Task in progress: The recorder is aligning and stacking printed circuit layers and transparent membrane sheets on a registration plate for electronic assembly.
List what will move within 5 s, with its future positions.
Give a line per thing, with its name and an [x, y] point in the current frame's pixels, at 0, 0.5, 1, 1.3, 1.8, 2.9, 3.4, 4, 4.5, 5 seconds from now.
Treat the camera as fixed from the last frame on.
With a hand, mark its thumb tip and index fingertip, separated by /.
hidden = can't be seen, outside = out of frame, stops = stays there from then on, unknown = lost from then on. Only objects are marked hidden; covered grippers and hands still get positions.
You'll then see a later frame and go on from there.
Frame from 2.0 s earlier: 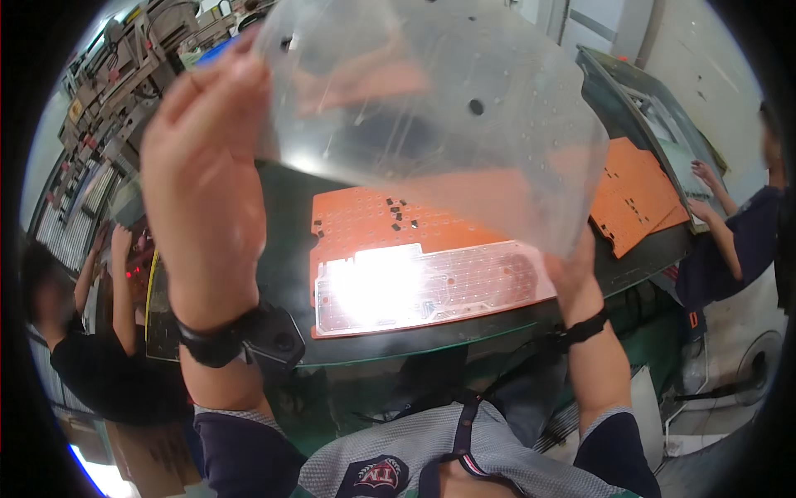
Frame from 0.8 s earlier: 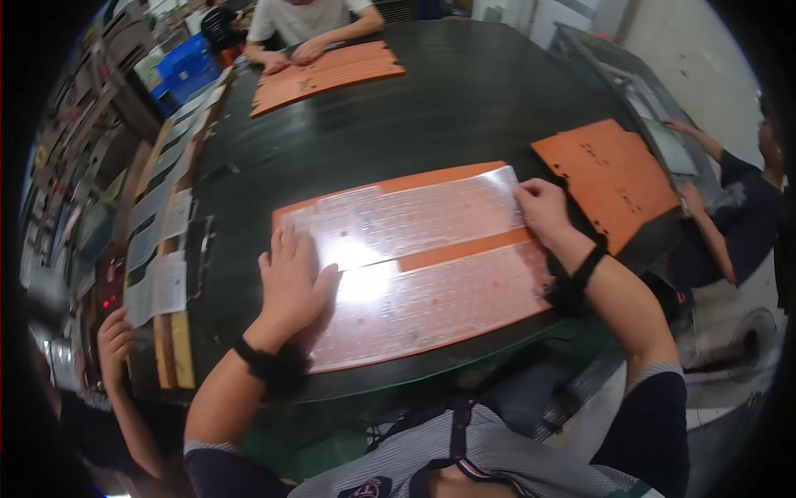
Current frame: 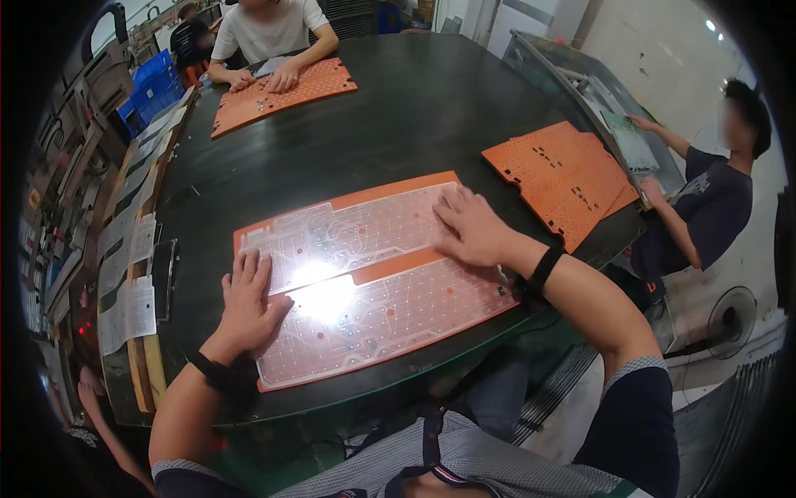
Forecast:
transparent printed membrane sheet: [354, 234] [373, 235] [351, 243] [374, 241] [367, 241] stops
transparent printed membrane sheet: [386, 317] [386, 317] [386, 317] [386, 317] [386, 317] [386, 317] [386, 317] [394, 295] [643, 241] [616, 429]
left hand: [283, 300]/[263, 255] [383, 302]/[368, 248] [462, 249]/[432, 196] [376, 252]/[347, 201] [371, 259]/[345, 209] [417, 322]/[371, 272] [283, 351]/[240, 326] [414, 433]/[409, 426] [601, 338]/[604, 315] [579, 414]/[603, 395]
right hand: [440, 241]/[440, 206] [367, 251]/[365, 205] [446, 225]/[458, 186] [447, 226]/[462, 185] [448, 227]/[462, 186] [468, 281]/[488, 229] [395, 301]/[407, 270] [399, 243]/[415, 250] [753, 217]/[753, 231] [596, 482]/[592, 481]

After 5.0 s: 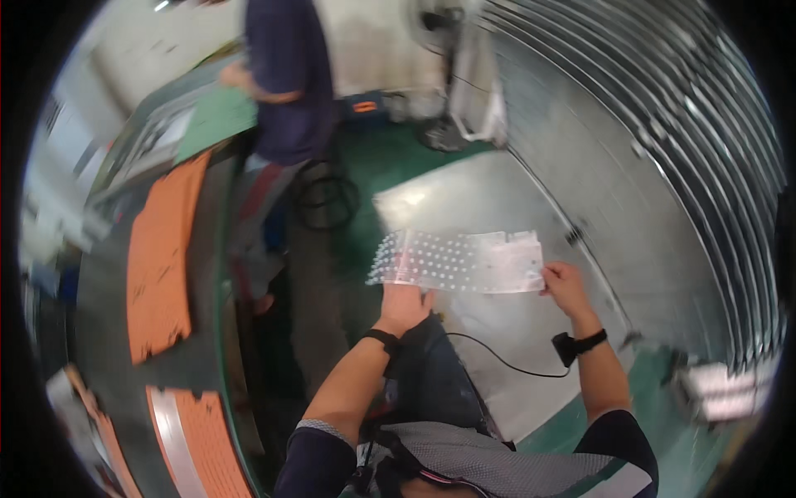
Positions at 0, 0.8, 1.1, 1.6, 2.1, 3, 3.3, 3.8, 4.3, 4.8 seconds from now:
transparent printed membrane sheet: [174, 442] [174, 442] [174, 442] [174, 442] [205, 445] [210, 177] [454, 260] [557, 299] [580, 295] [575, 294]
transparent printed membrane sheet: [458, 261] [535, 204] [523, 206] stops
left hand: [431, 287]/[416, 252] [290, 408]/[257, 389] [304, 443]/[283, 433] [353, 436]/[335, 424] [346, 443]/[330, 426] [287, 274]/[251, 255] [417, 294]/[395, 262] [479, 318]/[486, 288] [343, 385]/[343, 355] [333, 406]/[329, 378]
right hand: [542, 267]/[539, 271] [540, 244]/[540, 246] [520, 267]/[522, 268] [212, 404]/[209, 398] outside [191, 63]/[204, 68] [552, 247]/[548, 253] [598, 350]/[596, 350] [606, 345]/[604, 345] [600, 352]/[599, 354]

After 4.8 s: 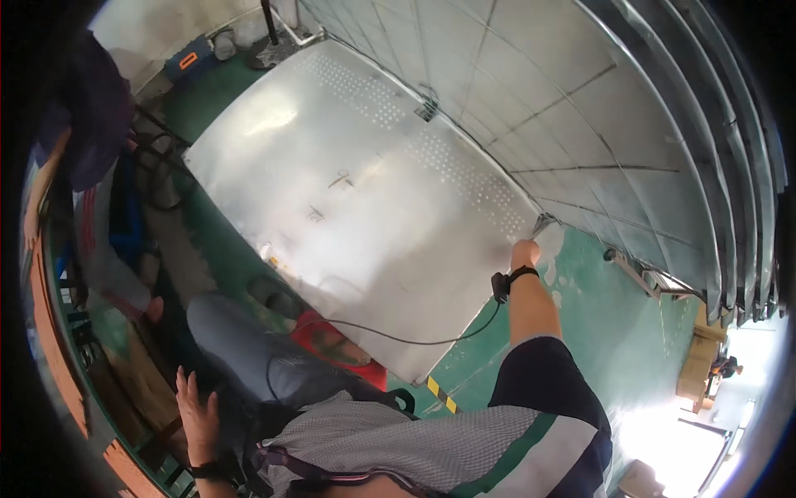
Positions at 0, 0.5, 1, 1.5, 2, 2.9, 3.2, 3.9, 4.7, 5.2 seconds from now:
orange registration plate: [128, 471] [128, 471] outside [108, 472] hidden hidden hidden hidden hidden hidden
left hand: [209, 396]/[190, 371] [202, 466]/[176, 458] outside [177, 493]/[165, 489] outside outside outside outside unknown
right hand: [518, 241]/[518, 243] [191, 261]/[190, 256] [145, 438]/[133, 424] [62, 341]/[64, 336] [144, 481]/[122, 467] [111, 428]/[96, 411] [113, 427]/[105, 415] [117, 425]/[111, 423] [97, 441]/[105, 447] [112, 430]/[115, 425]

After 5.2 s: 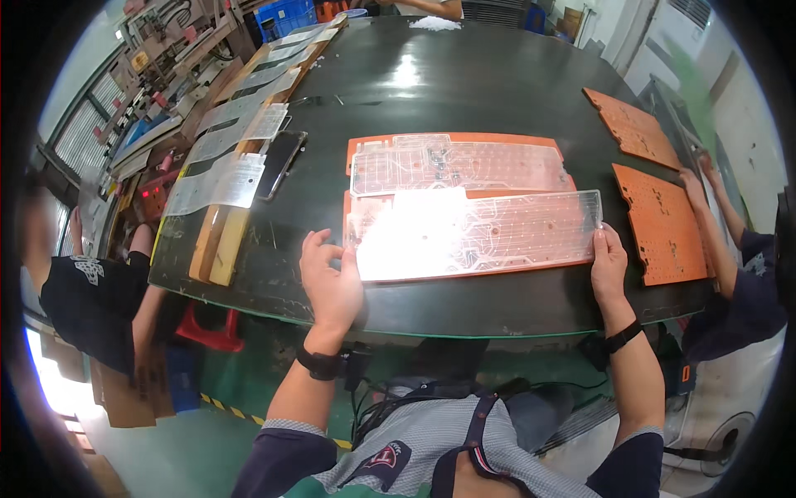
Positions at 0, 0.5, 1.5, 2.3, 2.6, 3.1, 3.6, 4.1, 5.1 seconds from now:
transparent printed membrane sheet: [458, 167] [458, 167] [458, 167] [458, 167] [458, 167] [493, 203] [480, 203] stops
transparent printed membrane sheet: [473, 233] [471, 236] [472, 236] [505, 284] [479, 280] [487, 283] stops
left hand: [348, 248]/[344, 254] [355, 254]/[336, 234] [397, 274]/[376, 238] [502, 336]/[490, 266] [523, 308]/[515, 241] [436, 261]/[417, 200] [533, 254]/[521, 198] [460, 217]/[447, 166] [354, 160]/[357, 161]
right hand: [598, 231]/[592, 229] [588, 233]/[584, 229] [548, 259]/[562, 224] [519, 290]/[543, 252] [549, 284]/[589, 248] [519, 234]/[535, 196] [551, 218]/[577, 191] [554, 222]/[580, 192] [498, 127]/[508, 140]

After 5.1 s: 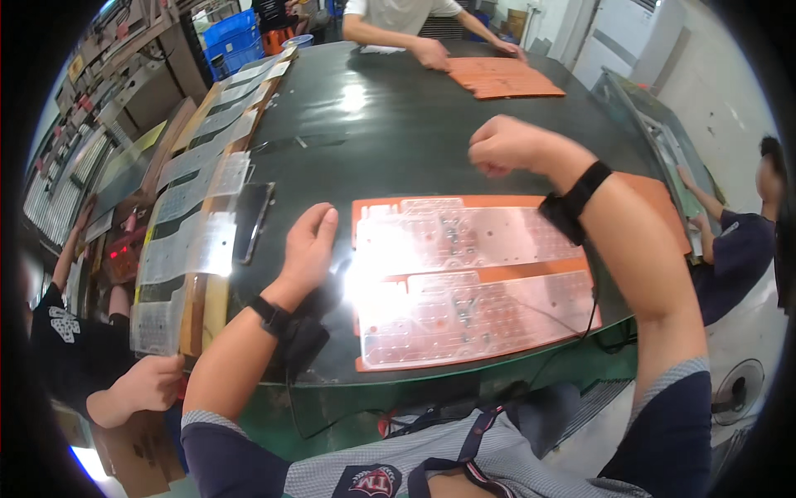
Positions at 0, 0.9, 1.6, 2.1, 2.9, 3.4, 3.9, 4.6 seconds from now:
transparent printed membrane sheet: [466, 234] [450, 238] [696, 219] [607, 457] [604, 476] stops
transparent printed membrane sheet: [475, 317] [475, 317] [475, 317] [475, 317] [475, 317] [475, 317] [475, 317] [497, 294]
left hand: [331, 208]/[331, 206] [329, 218]/[336, 218] [664, 349]/[662, 327] [572, 431]/[597, 419] [542, 351]/[556, 328] [526, 361]/[538, 340] [509, 401]/[515, 380] [509, 400]/[512, 383]
right hand: [474, 158]/[484, 170] [415, 202]/[426, 207] unknown

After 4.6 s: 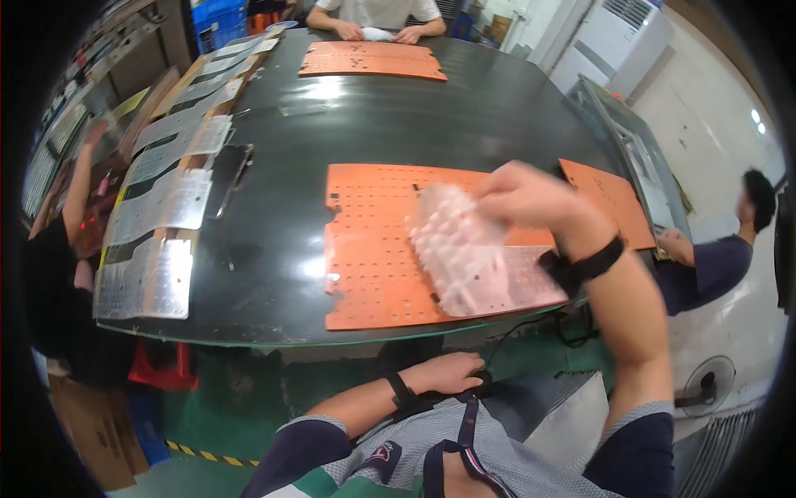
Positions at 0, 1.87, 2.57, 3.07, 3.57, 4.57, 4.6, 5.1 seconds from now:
orange registration plate: [442, 245] [442, 245] [442, 245] [458, 260] [584, 213] [617, 205] stops
transparent printed membrane sheet: [470, 255] outside hidden hidden hidden hidden hidden hidden
left hand: [478, 379]/[480, 363] [514, 377]/[537, 375] [463, 337]/[491, 312] [311, 284]/[298, 241] [525, 253]/[515, 230] [337, 204]/[336, 196] [339, 206]/[336, 198] [336, 212]/[331, 199]
right hand: [478, 205]/[485, 219] outside [577, 342]/[581, 333] [534, 323]/[540, 312] [600, 261]/[603, 247] [542, 264]/[551, 244] [542, 263]/[551, 244] [545, 256]/[551, 246]

